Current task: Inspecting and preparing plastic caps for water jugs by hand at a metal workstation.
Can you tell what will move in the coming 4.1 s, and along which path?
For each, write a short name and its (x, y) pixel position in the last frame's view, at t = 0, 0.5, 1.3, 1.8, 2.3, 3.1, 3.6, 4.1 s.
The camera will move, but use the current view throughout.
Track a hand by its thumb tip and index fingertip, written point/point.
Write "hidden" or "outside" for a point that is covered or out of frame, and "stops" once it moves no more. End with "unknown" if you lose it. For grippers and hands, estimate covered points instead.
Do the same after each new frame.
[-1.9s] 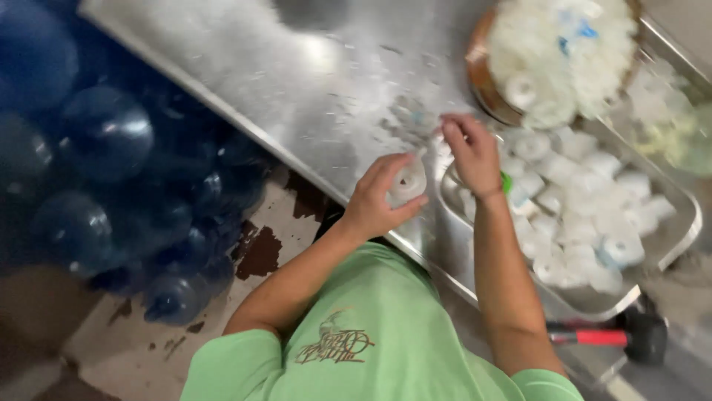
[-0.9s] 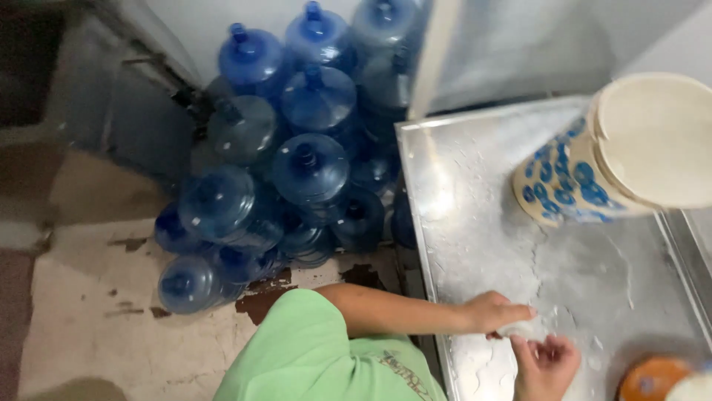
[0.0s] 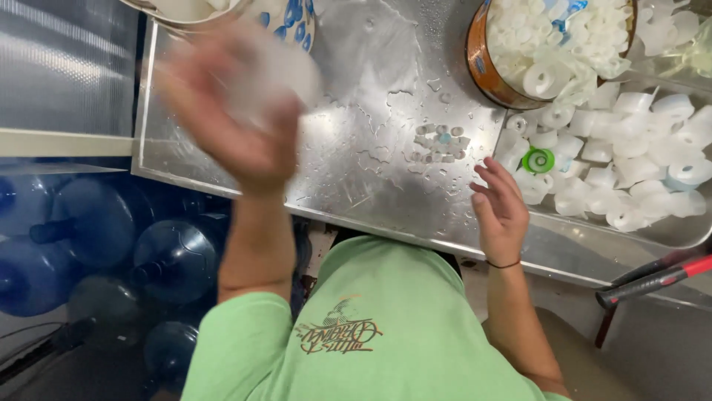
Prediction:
translucent white jug cap: hidden hidden (453, 190) (384, 155) (407, 156) hidden hidden hidden
left hand: (285, 93)/(175, 58) (460, 199)/(456, 176) (474, 203)/(451, 169) (372, 135)/(387, 148) (414, 144)/(411, 167) (213, 32)/outside (532, 251)/(533, 228) (565, 223)/(592, 169)
right hand: (476, 194)/(481, 172) (558, 230)/(555, 221) (476, 134)/(476, 132) (412, 166)/(422, 151) (402, 165)/(413, 129) (507, 192)/(505, 184) (643, 221)/(651, 211) (573, 189)/(579, 184)

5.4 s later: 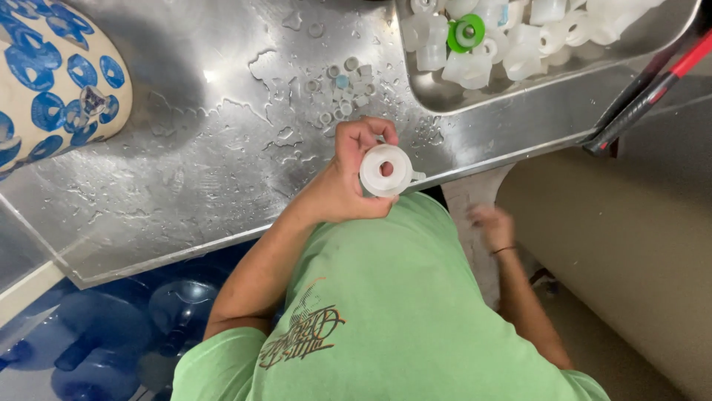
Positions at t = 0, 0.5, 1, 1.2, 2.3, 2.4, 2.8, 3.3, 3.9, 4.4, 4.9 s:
translucent white jug cap: (386, 170) (410, 188) (409, 188) (417, 189) (290, 170) (286, 175) (260, 172) (300, 159) outside hidden hidden
left hand: (392, 186)/(370, 144) (413, 215)/(387, 166) (406, 209)/(389, 175) (416, 218)/(390, 169) (306, 179)/(291, 151) (301, 183)/(290, 165) (253, 176)/(272, 163) (292, 128)/(312, 154) outside (375, 152)/(331, 112) (535, 152)/(532, 126)
right hand: (478, 205)/(472, 210) (412, 173)/(415, 168) (416, 217)/(410, 207) (421, 215)/(416, 208) (404, 105)/(400, 114) (342, 48)/(346, 46) (301, 95)/(302, 80) (294, 178)/(274, 127) (373, 153)/(369, 142) (486, 93)/(483, 75) (499, 7)/outside

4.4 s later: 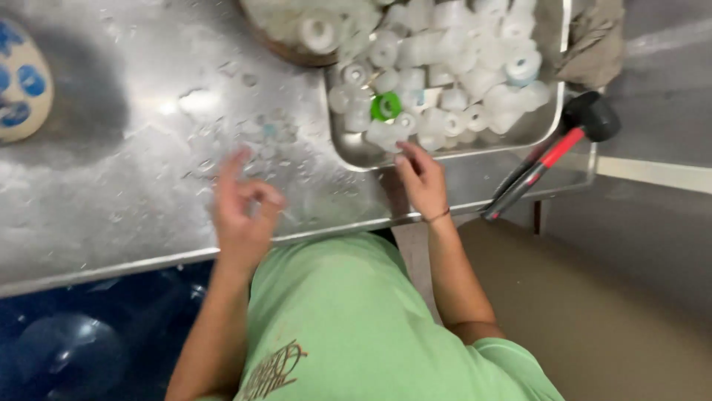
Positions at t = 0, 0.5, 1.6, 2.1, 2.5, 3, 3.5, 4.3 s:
translucent white jug cap: hidden hidden (229, 169) (269, 162) (267, 168) (237, 220) hidden hidden
small clear cap plug: hidden hidden (256, 161) (268, 178) hidden hidden hidden hidden
left hand: (280, 191)/(243, 150) (427, 211)/(426, 189) (192, 162)/(226, 153) (252, 149)/(268, 160) (259, 149)/(290, 162) (220, 206)/(243, 201) outside (370, 199)/(368, 187)
right hand: (401, 158)/(399, 143) (427, 94)/(432, 68) (264, 154)/(250, 154) (271, 179)/(276, 171) (267, 188)/(248, 154) (236, 228)/(211, 207) (345, 207)/(340, 201) (454, 84)/(462, 81)

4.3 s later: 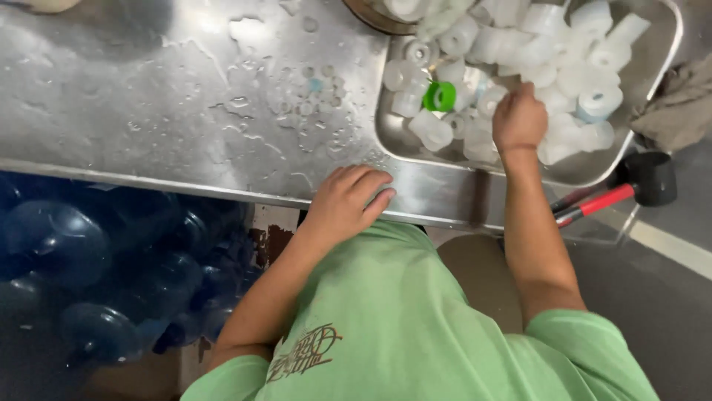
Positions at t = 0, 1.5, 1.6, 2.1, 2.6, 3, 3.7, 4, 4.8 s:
translucent white jug cap: hidden hidden hidden hidden hidden (450, 120) (264, 171) (244, 137) (252, 145)
left hand: (388, 191)/(390, 179) (270, 108)/(277, 137) (262, 114)/(277, 132) outside (369, 195)/(363, 168) (417, 197)/(412, 160) (262, 157)/(255, 153) (229, 101)/(252, 121) (263, 108)/(279, 129)
right hand: (510, 97)/(519, 97) (236, 136)/(246, 100) (236, 133)/(242, 107) (324, 157)/(324, 138) (469, 137)/(473, 125) (462, 133)/(456, 130) (334, 55)/(346, 47) (234, 160)/(236, 152) (238, 161)/(247, 112)

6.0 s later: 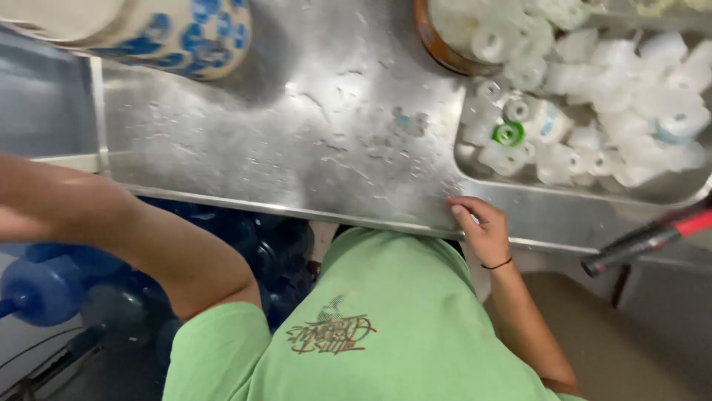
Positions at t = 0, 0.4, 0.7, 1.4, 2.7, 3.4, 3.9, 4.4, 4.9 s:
green plastic jug cap: (508, 134) (508, 134) (508, 134) (508, 134) (508, 134) (508, 134) (385, 160) (348, 147) (358, 145)
translucent white jug cap: hidden hidden (531, 107) (326, 161) hidden hidden hidden hidden hidden
small light blue cap plug: (403, 120) (403, 120) (403, 120) (403, 120) (403, 120) (403, 120) (403, 120) (372, 134) (335, 150)
left hand: (44, 117)/(24, 135) (466, 203)/(459, 186) (493, 214)/(489, 195) (353, 167)/(315, 150) (77, 3)/outside (453, 225)/(448, 211) (415, 159)/(386, 131) (314, 125)/(334, 132) (344, 126)/(351, 148)
right hand: (454, 206)/(448, 203) (533, 146)/(532, 129) (543, 126)/(535, 115) (382, 106)/(394, 93) (399, 171)/(401, 149) (510, 121)/(520, 115) (416, 123)/(415, 114) (371, 142)/(354, 124) (331, 150)/(353, 117)

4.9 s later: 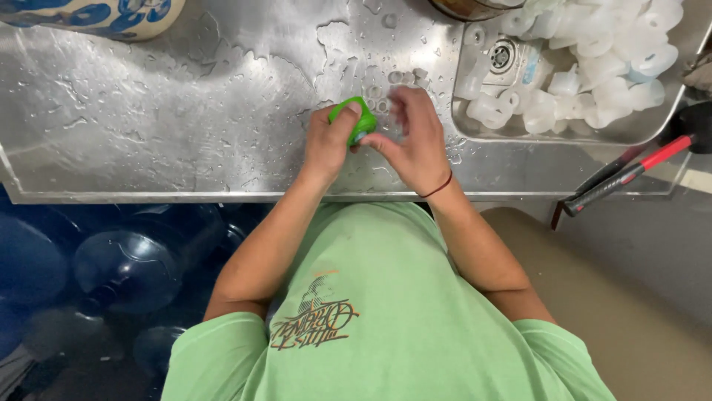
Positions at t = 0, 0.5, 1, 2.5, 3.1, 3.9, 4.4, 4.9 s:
left hand: (358, 105)/(364, 129) (359, 120)/(347, 117) (304, 118)/(242, 50) (332, 107)/(353, 121) (356, 106)/(367, 134) outside (467, 157)/(453, 138) (494, 161)/(503, 112)
right hand: (358, 139)/(381, 99) (361, 143)/(359, 106) (476, 161)/(467, 156) (384, 138)/(383, 124) (363, 144)/(360, 104) (433, 156)/(430, 137) (526, 105)/(531, 87) (494, 127)/(490, 118)

